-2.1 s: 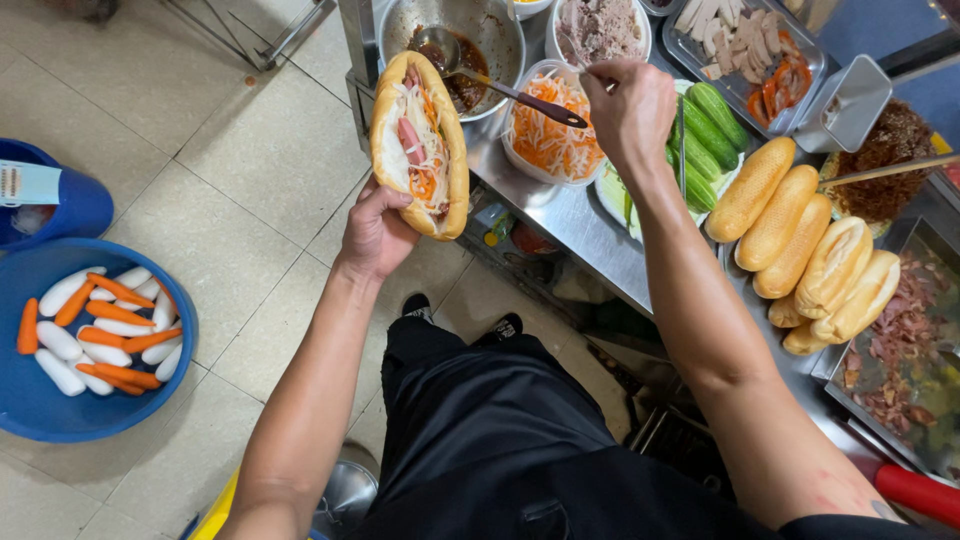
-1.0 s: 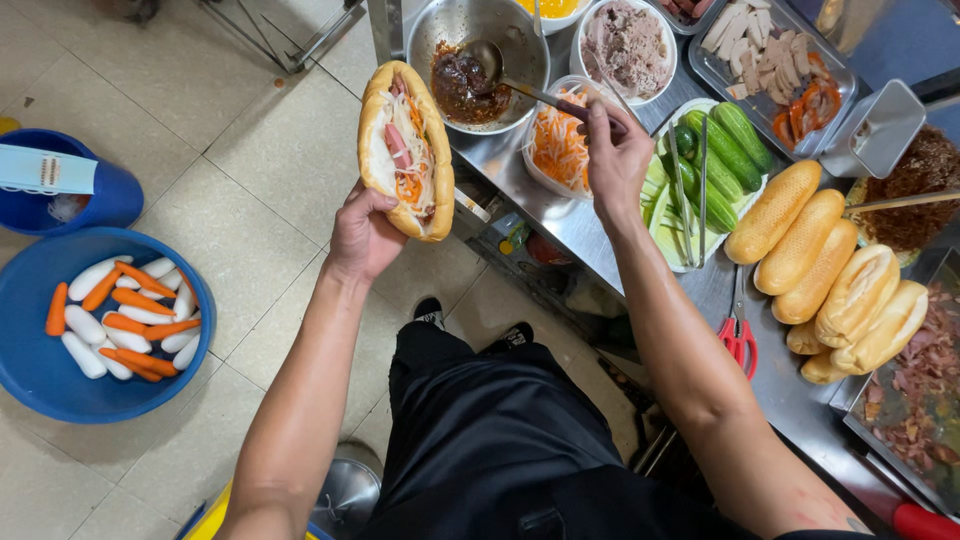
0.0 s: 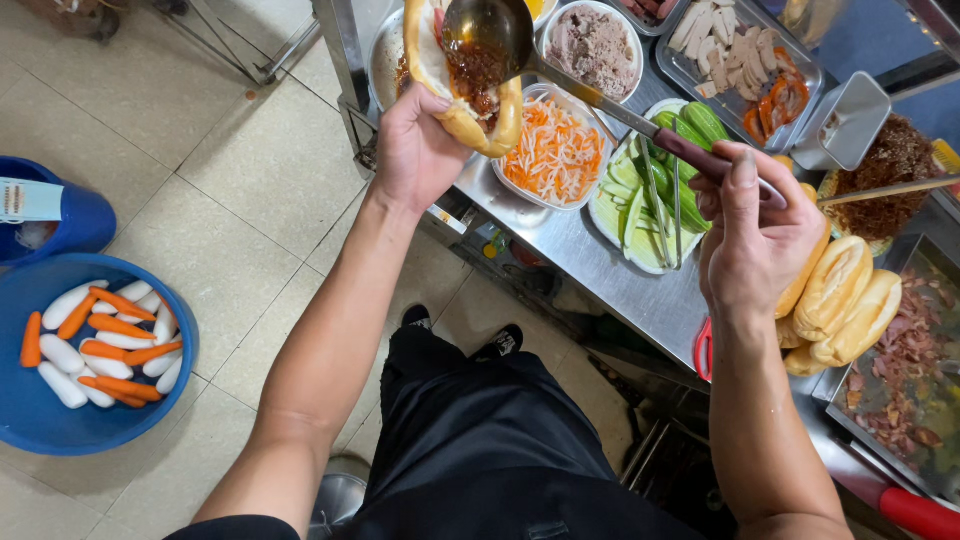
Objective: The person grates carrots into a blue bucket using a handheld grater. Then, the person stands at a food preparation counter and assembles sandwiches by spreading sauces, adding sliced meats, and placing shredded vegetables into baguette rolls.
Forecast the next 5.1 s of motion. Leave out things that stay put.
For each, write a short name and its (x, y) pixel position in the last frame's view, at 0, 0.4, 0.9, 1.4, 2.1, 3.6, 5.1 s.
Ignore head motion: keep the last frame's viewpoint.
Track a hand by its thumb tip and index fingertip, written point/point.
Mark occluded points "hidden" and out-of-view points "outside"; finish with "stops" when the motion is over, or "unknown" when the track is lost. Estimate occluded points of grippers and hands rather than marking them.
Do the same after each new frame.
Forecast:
filled baguette with pickled vegetables: (462, 72) (473, 79) (412, 108) (531, 137) outside outside hidden
metal ladle with brown handle: (600, 102) (625, 29) (538, 67) (445, 99) stops
left hand: (446, 100)/(463, 37) (447, 152)/(473, 77) (365, 130)/(405, 85) (482, 153)/(525, 134) outside unknown
right hand: (743, 164)/(727, 146) (749, 131)/(744, 106) (622, 147)/(614, 130) (588, 191)/(581, 169) outside outside (865, 462)/(853, 449)

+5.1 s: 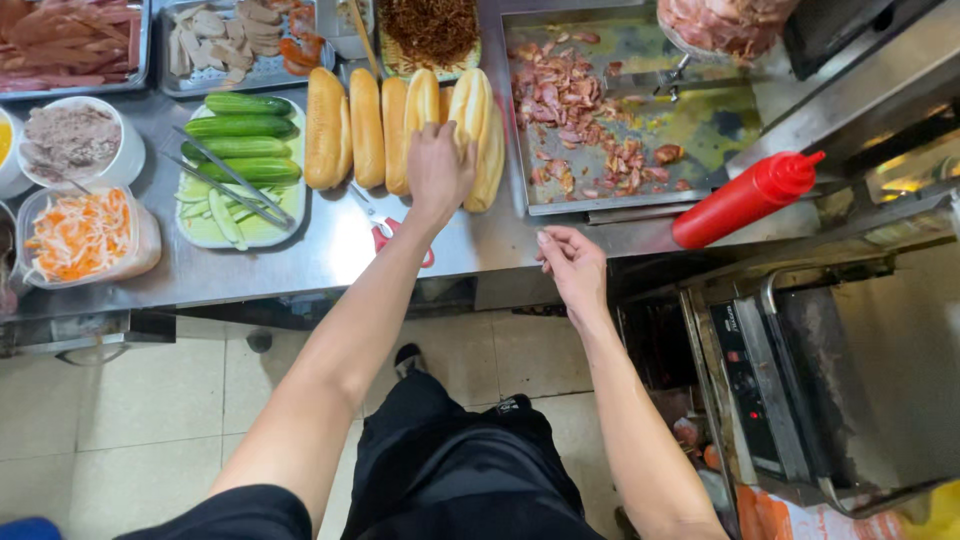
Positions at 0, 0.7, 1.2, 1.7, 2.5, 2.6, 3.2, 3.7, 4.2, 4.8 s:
baguette roll with white spread and chili sauce: (326, 129) (326, 129) (322, 110) (308, 124) (194, 204) (136, 218) (101, 216) (145, 208) (159, 196) (132, 193)
pale split baguette roll: (471, 120) (455, 146) (477, 145) stops
metal tongs: (234, 180) (234, 180) (234, 180) (234, 180) (234, 180) (234, 180) (214, 192) (248, 208) (211, 178) (250, 223)
left hand: (474, 146)/(452, 131) (415, 171)/(410, 142) (333, 157)/(317, 126) (270, 148)/(271, 118) (199, 255)/(155, 204) (155, 265)/(93, 213) (89, 266)/(31, 205) (139, 252)/(86, 195) (170, 236)/(95, 183) (144, 235)/(57, 185)
right hand: (545, 236)/(540, 233) (443, 159)/(476, 139) (481, 134)/(502, 112) (353, 132)/(373, 96) (227, 197)/(250, 140) (212, 200)/(228, 158) (219, 218)/(228, 189) (241, 223)/(259, 206) (204, 203)/(228, 191) (244, 244)/(264, 224)

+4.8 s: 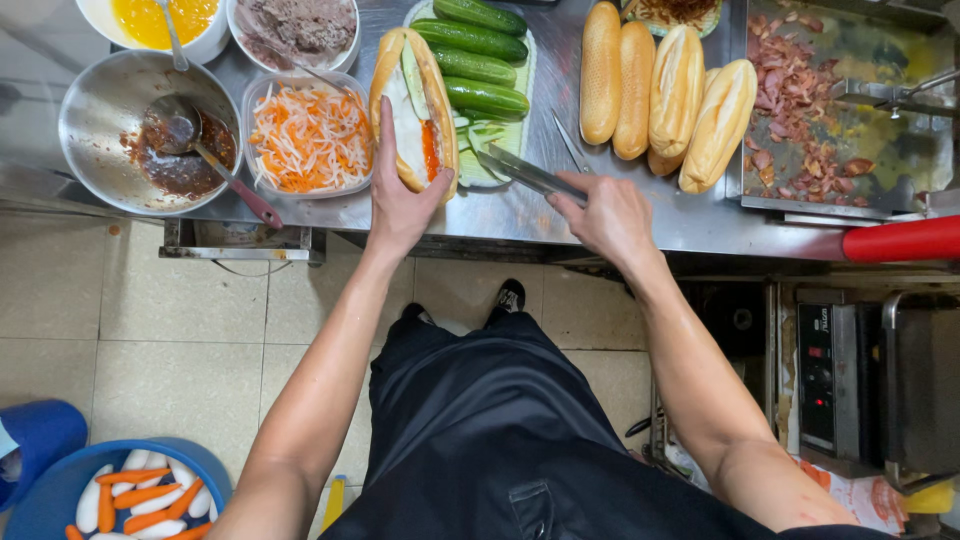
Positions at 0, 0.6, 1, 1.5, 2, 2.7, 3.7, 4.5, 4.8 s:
baguette roll with white spread and chili sauce: (413, 114) (431, 55) (445, 26) (439, 9) outside outside outside outside outside
metal tongs: (533, 174) (549, 99) outside outside outside outside outside outside outside
left hand: (446, 171)/(380, 98) (479, 126)/(397, 43) (489, 92)/(407, 11) (482, 67)/outside (486, 59)/outside (474, 56)/outside (452, 32)/outside (296, 54)/outside (348, 46)/outside
right hand: (554, 201)/(562, 181) (579, 143)/(586, 125) outside outside outside (546, 6)/outside (544, 10)/outside outside outside

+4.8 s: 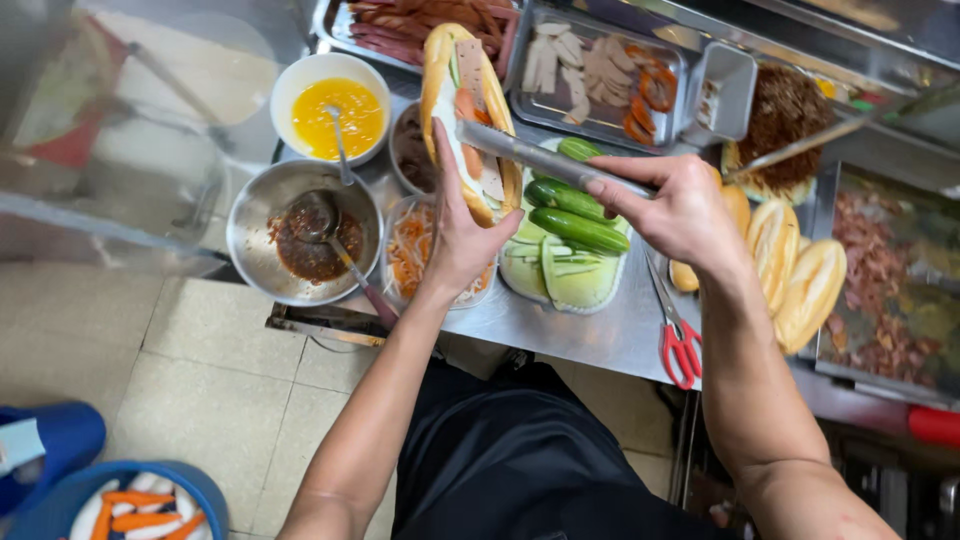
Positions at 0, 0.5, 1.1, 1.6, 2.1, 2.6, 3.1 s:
baguette roll with white spread and chili sauce: (470, 126) (747, 217) (908, 350) (923, 342) (917, 336) (934, 324) (708, 238)
metal tongs: (547, 160) (909, 278) outside outside outside outside (910, 194)
left hand: (518, 212)/(432, 122) (734, 305)/(710, 187) (884, 410)/(895, 320) (908, 402)/(902, 314) (900, 395)/(898, 308) (916, 398)/(903, 299) (728, 318)/(669, 204)
right hand: (597, 183)/(595, 157) (910, 339)/(928, 319) outside outside outside outside (949, 254)/(955, 211)

